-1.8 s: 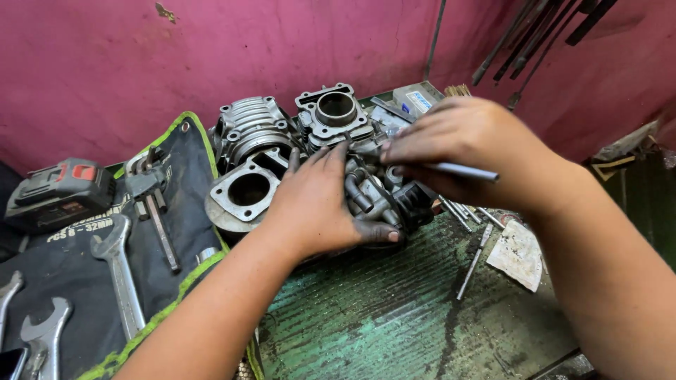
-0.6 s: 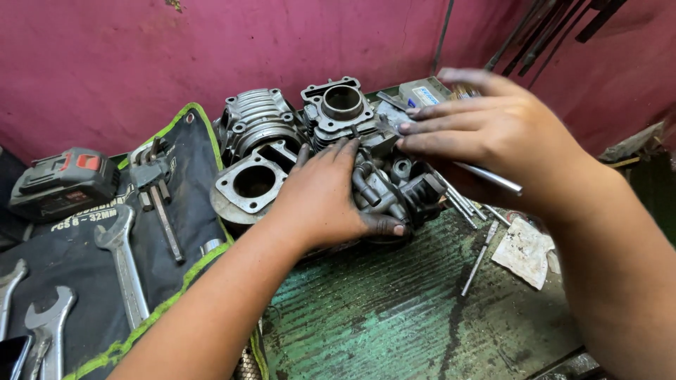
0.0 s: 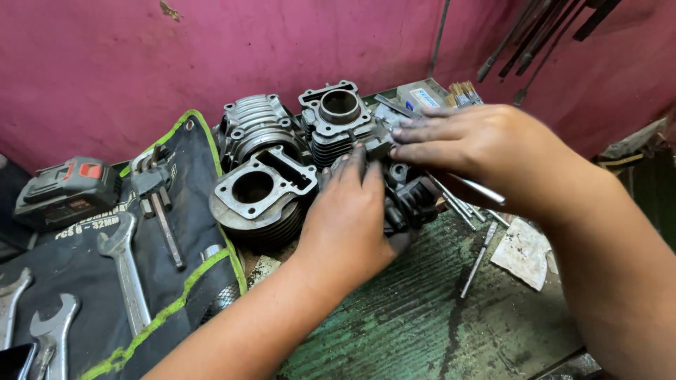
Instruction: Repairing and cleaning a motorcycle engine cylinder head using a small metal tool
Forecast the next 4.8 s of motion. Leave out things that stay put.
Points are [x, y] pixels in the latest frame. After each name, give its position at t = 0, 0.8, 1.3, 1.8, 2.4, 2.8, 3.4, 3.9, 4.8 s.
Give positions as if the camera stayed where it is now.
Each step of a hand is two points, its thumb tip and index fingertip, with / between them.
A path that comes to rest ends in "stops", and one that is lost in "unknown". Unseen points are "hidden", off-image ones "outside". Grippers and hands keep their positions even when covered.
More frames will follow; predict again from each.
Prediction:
thin grey-handled cleaning tool: [456, 178] [496, 131] [509, 127] [494, 156] [476, 153] [448, 172] [447, 182] [465, 185] [438, 195]
left hand: [406, 239]/[375, 163] [440, 241]/[389, 144] [411, 229]/[380, 178] [415, 229]/[368, 142] [412, 224]/[369, 146] [424, 235]/[362, 141] [419, 233]/[352, 126] [418, 235]/[353, 118] [392, 253]/[370, 124]
right hand: [429, 169]/[394, 153] [448, 156]/[430, 137] [466, 153]/[447, 139] [459, 172]/[432, 162] [465, 165]/[425, 152] [418, 184]/[392, 160] [414, 184]/[385, 170] [428, 199]/[409, 196] [406, 207]/[385, 203]

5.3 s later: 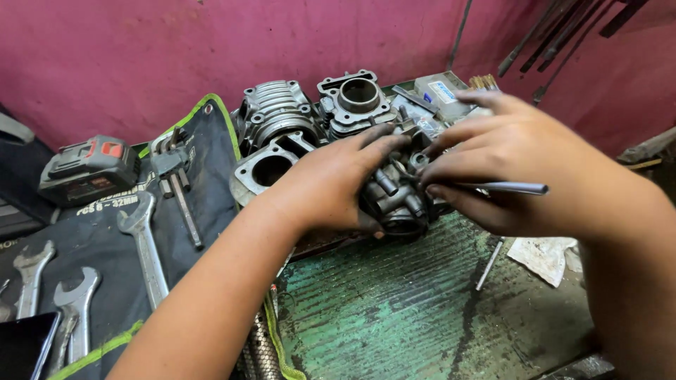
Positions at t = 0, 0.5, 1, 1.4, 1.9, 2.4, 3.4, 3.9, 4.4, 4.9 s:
grey metal cylinder head with hose: [395, 188] [419, 191] [416, 186] [412, 189] [409, 179] [407, 181] stops
thin grey-handled cleaning tool: [482, 186] [556, 151] [532, 113] [514, 119] [501, 182] [514, 176] [469, 203] [501, 189] [465, 193] [464, 188]
left hand: [371, 240]/[407, 138] [434, 266]/[406, 158] [451, 229]/[384, 157] [387, 255]/[412, 144] [409, 246]/[396, 119] [373, 244]/[399, 124] [360, 199]/[382, 126] [360, 196]/[405, 126] [359, 197]/[404, 125] [367, 196]/[403, 125]
right hand: [436, 196]/[426, 186] [497, 182]/[474, 167] [472, 136]/[460, 122] [460, 144]/[451, 128] [451, 218]/[441, 203] [466, 210]/[455, 195] [412, 213]/[427, 200] [437, 208]/[437, 193] [416, 212]/[434, 206] [414, 210]/[437, 197]

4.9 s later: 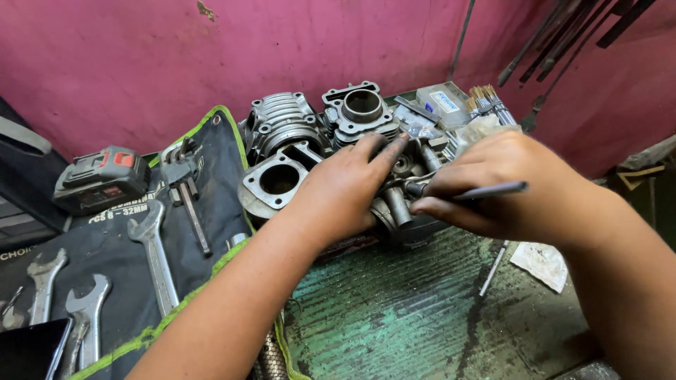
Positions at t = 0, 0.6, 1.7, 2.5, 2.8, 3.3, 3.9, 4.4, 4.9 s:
grey metal cylinder head with hose: [406, 188] [414, 192] [417, 189] [409, 188] [415, 190] [413, 189] [407, 189] [411, 184] [425, 183]
thin grey-handled cleaning tool: [465, 195] [479, 170] [495, 227] [482, 215] [550, 192] [483, 199] [461, 180] [475, 196] [486, 213]
left hand: [370, 204]/[405, 135] [376, 203]/[400, 134] [395, 229]/[413, 155] [386, 228]/[416, 160] [407, 232]/[414, 150] [428, 224]/[379, 133] [409, 225]/[394, 144] [411, 229]/[400, 145] [432, 226]/[396, 138]
right hand: [416, 217]/[438, 204] [435, 192]/[441, 178] [461, 243]/[441, 240] [443, 229]/[408, 221] [497, 203]/[448, 194] [448, 199]/[419, 184] [432, 213]/[411, 215] [447, 206]/[411, 196] [464, 218]/[426, 223]

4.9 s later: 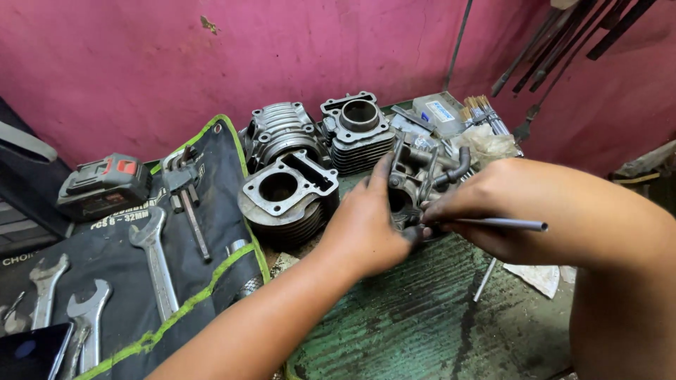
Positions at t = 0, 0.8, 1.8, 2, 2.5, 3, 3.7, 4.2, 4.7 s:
thin grey-handled cleaning tool: [477, 222] [489, 213] [478, 212] [495, 211] [488, 203] [481, 185] [497, 196] [490, 176] [485, 176]
left hand: [427, 234]/[392, 148] [401, 250]/[391, 140] [395, 236]/[389, 137] [397, 237]/[388, 138] [398, 237]/[389, 137] [398, 234]/[389, 137] [447, 231]/[371, 171] [423, 219]/[372, 140] [404, 228]/[377, 150]
right hand: [456, 226]/[420, 231] [453, 221]/[427, 208] [448, 206]/[414, 199] [460, 214]/[427, 203] [445, 199]/[415, 189] [439, 194]/[417, 173] [460, 197]/[430, 184] [455, 181]/[429, 165] [449, 189]/[429, 177]

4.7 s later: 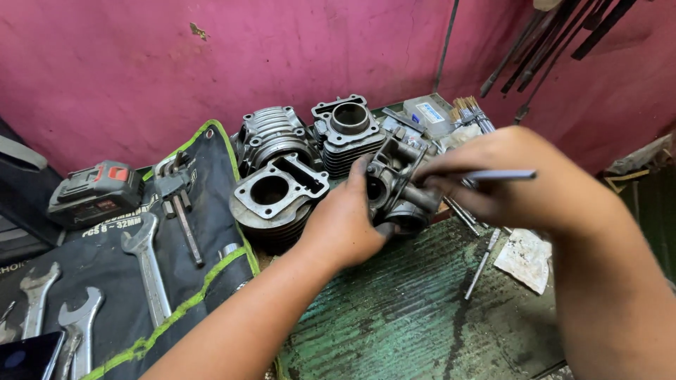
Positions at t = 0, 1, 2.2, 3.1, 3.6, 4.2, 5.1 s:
grey metal cylinder head with hose: [401, 186] [396, 187] [402, 194] [404, 192] [398, 193] [394, 191] [387, 201]
thin grey-handled cleaning tool: [469, 175] [465, 181] [450, 210] [461, 204] [465, 209] [463, 198] [436, 228]
left hand: [393, 228]/[366, 152] [378, 228]/[388, 151] [392, 243]/[389, 141] [397, 236]/[391, 147] [397, 240]/[382, 143] [412, 227]/[388, 149] [367, 188]/[373, 176]
right hand: [435, 188]/[415, 177] [431, 190]/[411, 181] [409, 215]/[390, 209] [417, 221]/[397, 212] [422, 224]/[407, 217] [417, 214]/[420, 206] [421, 232]/[388, 229]

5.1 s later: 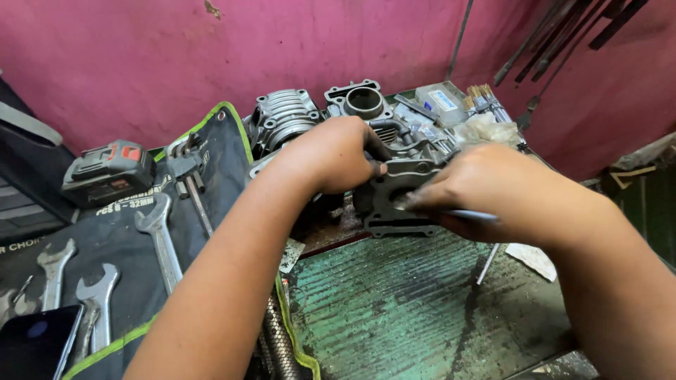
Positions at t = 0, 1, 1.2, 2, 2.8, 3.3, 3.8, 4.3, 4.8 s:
thin grey-handled cleaning tool: [452, 212] [446, 218] [438, 220] [426, 215] [430, 214] [442, 221] [421, 221] [435, 210] [459, 205]
left hand: [382, 172]/[388, 160] [383, 149]/[358, 167] [382, 148]/[359, 166] [387, 132]/[370, 165] [390, 136]/[360, 165] [387, 154]/[390, 160] [387, 149]/[382, 167] [384, 149]/[369, 170] [382, 140]/[357, 167]
right hand: [437, 216]/[404, 213] [432, 220]/[398, 219] [431, 227]/[389, 224] [412, 211]/[378, 201] [400, 203]/[377, 191] [403, 212]/[381, 203] [406, 223]/[379, 215] [397, 210]/[380, 190] [418, 206]/[400, 194]

